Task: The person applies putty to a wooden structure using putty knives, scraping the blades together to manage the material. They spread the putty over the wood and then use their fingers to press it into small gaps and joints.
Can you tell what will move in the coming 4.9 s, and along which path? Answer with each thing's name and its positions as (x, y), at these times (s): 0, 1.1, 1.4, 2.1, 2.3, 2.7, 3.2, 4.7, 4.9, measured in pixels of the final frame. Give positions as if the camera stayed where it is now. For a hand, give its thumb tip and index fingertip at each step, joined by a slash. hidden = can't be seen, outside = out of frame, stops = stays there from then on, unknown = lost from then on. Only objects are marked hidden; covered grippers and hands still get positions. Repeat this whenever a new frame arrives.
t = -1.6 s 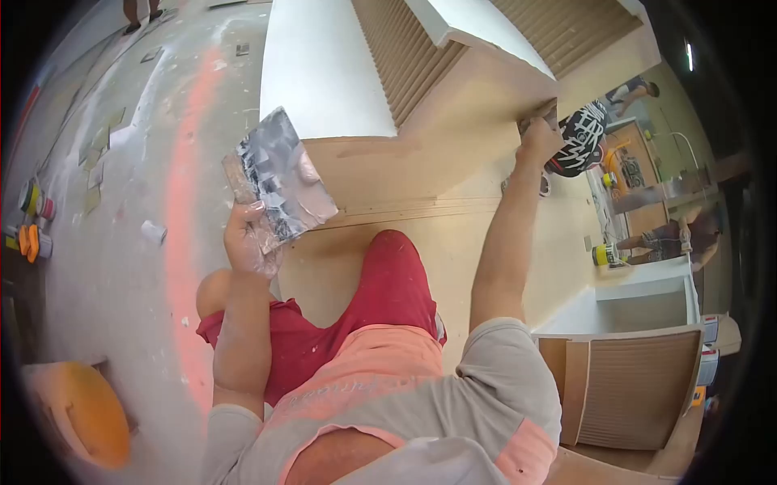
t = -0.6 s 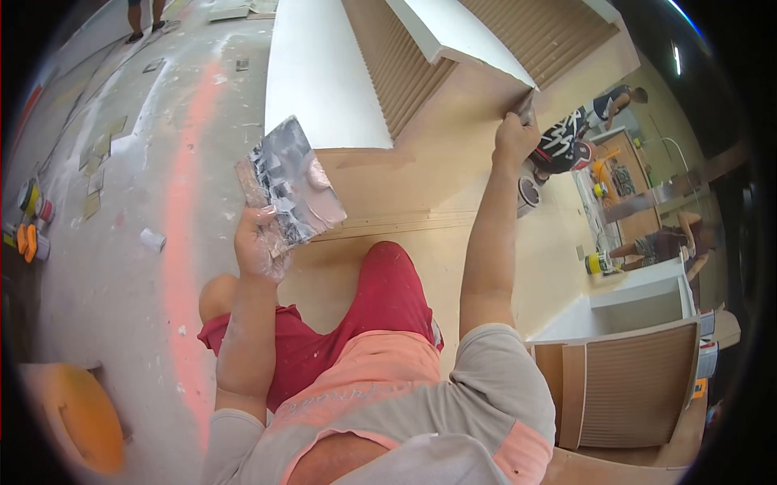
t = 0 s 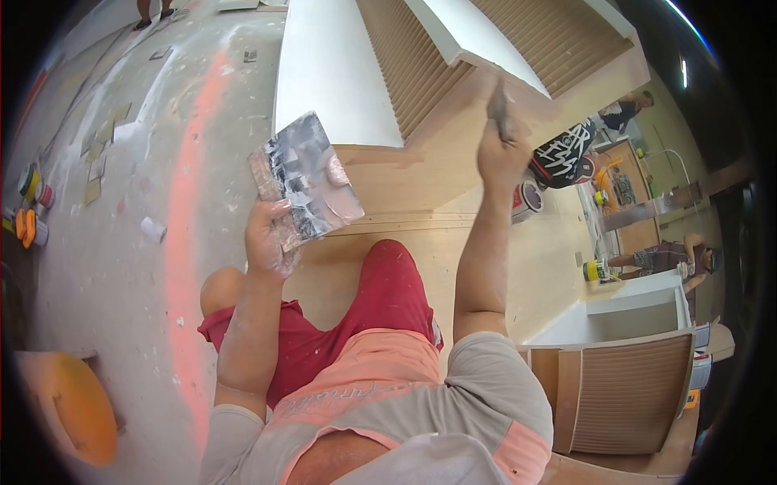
wide putty knife with wooden handle: (306, 182) (270, 183) (253, 191) (330, 175) (315, 177) (286, 185) (294, 210) (294, 195) (327, 200)
small metal scraper blade: (500, 107) (392, 208) (371, 249) (380, 256) (396, 232) (348, 228) (347, 224) (351, 228) (354, 230)
left hand: (278, 203)/(288, 171) (247, 196)/(249, 187) (236, 203)/(238, 185) (314, 207)/(310, 184) (296, 199)/(294, 168) (283, 196)/(280, 175) (291, 241)/(297, 205) (297, 219)/(279, 191) (326, 229)/(318, 201)
right hand: (491, 121)/(499, 98) (391, 222)/(398, 199) (377, 254)/(363, 239) (397, 268)/(379, 258) (395, 236)/(394, 225) (356, 229)/(354, 223) (351, 223)/(351, 219) (366, 228)/(354, 212) (367, 225)/(358, 211)

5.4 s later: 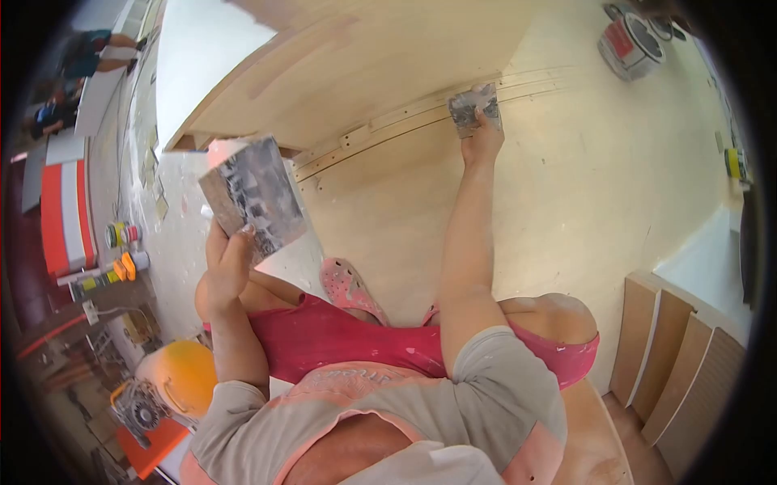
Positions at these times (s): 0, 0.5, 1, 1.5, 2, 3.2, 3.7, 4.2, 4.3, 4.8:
wide putty knife with wooden handle: (255, 198) (275, 209) (342, 194) (330, 207) (359, 207) (367, 206) (363, 206) (282, 180) (263, 187) (106, 240)
small metal scraper blade: (475, 109) (477, 81) (492, 99) (488, 80) (478, 87) (512, 75) (465, 89) (323, 162) (300, 167) (322, 165)
left hand: (245, 230)/(245, 202) (265, 241)/(263, 218) (331, 218)/(333, 196) (322, 229)/(320, 210) (351, 233)/(352, 214) (357, 227)/(357, 206) (351, 230)/(354, 212) (272, 209)/(266, 174) (253, 216)/(241, 179) (87, 277)/(84, 238)
right hand: (478, 109)/(483, 98) (481, 74)/(481, 73) (502, 96)/(500, 94) (492, 73)/(492, 72) (489, 82)/(486, 80) (507, 80)/(513, 72) (463, 96)/(467, 87) (356, 189)/(313, 172) (340, 193)/(286, 177) (312, 134)/(314, 105)

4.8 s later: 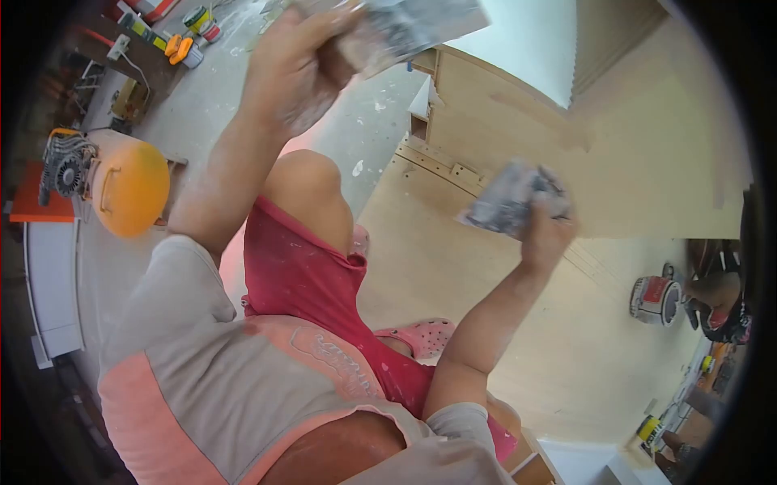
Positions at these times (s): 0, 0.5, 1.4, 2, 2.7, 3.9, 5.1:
wide putty knife with wooden handle: (407, 27) (569, 48) (612, 226) (610, 226) (613, 229) (613, 238) (608, 236)
small metal scraper blade: (515, 200) (587, 280) (566, 362) (570, 357) (571, 355) (566, 357) (561, 354)
left hand: (339, 1)/outside (452, 94)/(448, 82) (417, 89)/(415, 88) (433, 116)/(414, 110) (420, 110)/(416, 101) (415, 118)/(418, 102) (423, 97)/(409, 95)
right hand: (542, 186)/(547, 169) (602, 134)/(588, 173) (612, 288)/(599, 285) (613, 291)/(597, 290) (619, 295)/(605, 290) (616, 290)/(603, 301) (612, 287)/(598, 287)

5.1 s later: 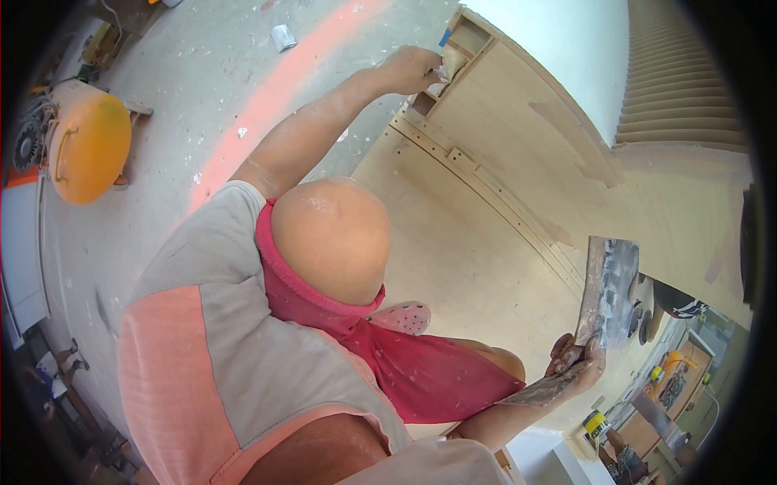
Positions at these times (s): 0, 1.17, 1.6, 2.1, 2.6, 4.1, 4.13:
wide putty knife with wooden handle: (608, 292) (606, 291) (604, 291) (601, 286) (606, 253) hidden hidden
small metal scraper blade: (540, 389) (536, 389) (537, 386) (537, 381) (520, 384) hidden hidden
crumpled white rag: (442, 73) (440, 72) (443, 67) (432, 65) (488, 95) hidden hidden
left hand: (443, 78)/(427, 70) (407, 95)/(412, 85) (458, 96)/(447, 62) (427, 89)/(422, 55) (563, 303)/(553, 287) unknown
right hand: (599, 342)/(586, 335) (598, 340)/(584, 337) (596, 342)/(583, 332) (592, 336)/(580, 333) (580, 323)/(567, 330) unknown

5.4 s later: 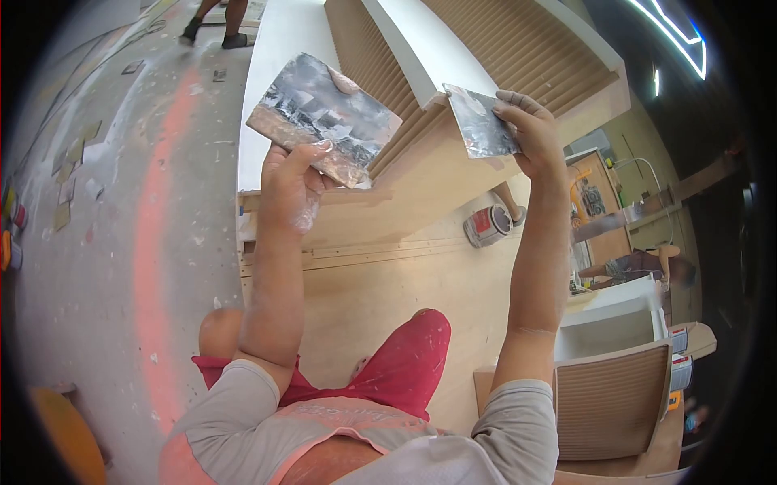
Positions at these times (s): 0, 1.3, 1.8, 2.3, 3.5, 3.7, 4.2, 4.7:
wide putty knife with wooden handle: (324, 121) (263, 126) (262, 118) (260, 117) (287, 126) (290, 126) stops
small metal scraper blade: (483, 122) (465, 149) (411, 173) (431, 159) (459, 165) (456, 152) (424, 160) (398, 179)
left hand: (321, 144)/(318, 120) (244, 134)/(249, 128) (245, 133)/(250, 119) (248, 130)/(253, 120) (266, 138)/(276, 126) (268, 135)/(277, 124) (260, 136)/(266, 137) (262, 134)/(278, 112)
right hand: (499, 107)/(497, 96) (481, 127)/(483, 120) (400, 202)/(385, 184) (395, 179)/(395, 167) (474, 156)/(482, 138) (468, 137)/(472, 121) (429, 141)/(434, 121) (403, 165)/(407, 146)

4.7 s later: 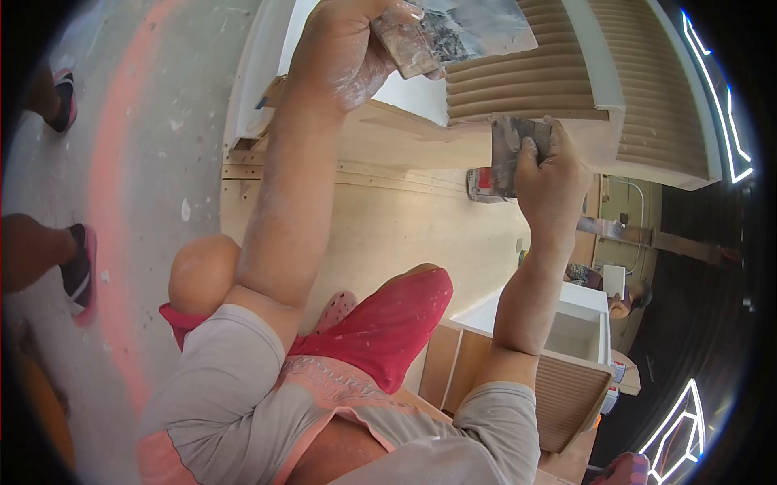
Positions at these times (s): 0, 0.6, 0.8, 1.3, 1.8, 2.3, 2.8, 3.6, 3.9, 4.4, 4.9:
wide putty knife with wooden handle: (452, 29) (451, 31) (449, 31) (482, 57) (502, 75) (498, 65) (471, 50) (462, 54) (482, 75) (534, 131) (561, 230)
small metal scraper blade: (520, 154) (482, 155) (475, 155) (596, 204) (535, 170) (477, 147) (534, 157) (467, 154) (458, 180) (515, 249) (523, 261)
left hand: (403, 6)/outside (403, 3)/outside outside (443, 24)/(458, 12) (432, 26)/(456, 16) (444, 23)/outside (421, 11)/outside (414, 11)/(420, 1) (377, 47)/(397, 47) (512, 152)/(521, 108) (542, 257)/(551, 241)
right hand: (537, 145)/(546, 123) (493, 141)/(503, 120) (486, 143)/(498, 121) (624, 236)/(637, 237) (552, 178)/(567, 166) (489, 131)/(494, 129) (548, 161)/(557, 151) (483, 149)/(491, 136) (478, 177)/(481, 167) (530, 263)/(531, 235) (543, 272)/(546, 253)

